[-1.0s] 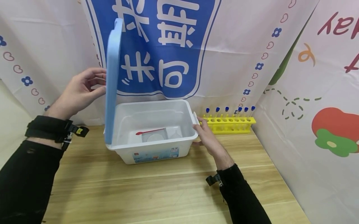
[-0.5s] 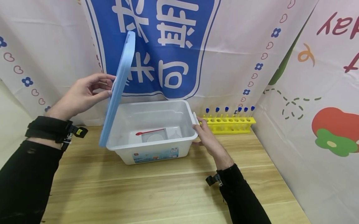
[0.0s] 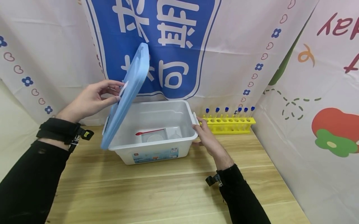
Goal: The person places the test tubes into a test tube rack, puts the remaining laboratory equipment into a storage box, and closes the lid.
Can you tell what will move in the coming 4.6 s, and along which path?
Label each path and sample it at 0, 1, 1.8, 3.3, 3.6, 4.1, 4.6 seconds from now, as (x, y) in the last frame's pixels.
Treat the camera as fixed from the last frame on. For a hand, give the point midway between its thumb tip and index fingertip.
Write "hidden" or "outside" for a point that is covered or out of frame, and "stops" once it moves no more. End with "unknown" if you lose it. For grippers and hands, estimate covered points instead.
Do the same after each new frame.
blue plastic lid with white handle: (127, 95) (144, 105) (154, 118) (153, 123) stops
left hand: (117, 92) (135, 99) (150, 111) (136, 115) (127, 113) (114, 112) (99, 114)

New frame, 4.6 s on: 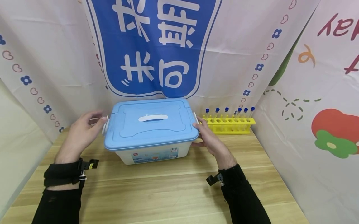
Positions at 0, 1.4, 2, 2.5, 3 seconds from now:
left hand: (98, 114) (107, 122) (109, 122) (110, 121) (111, 119)

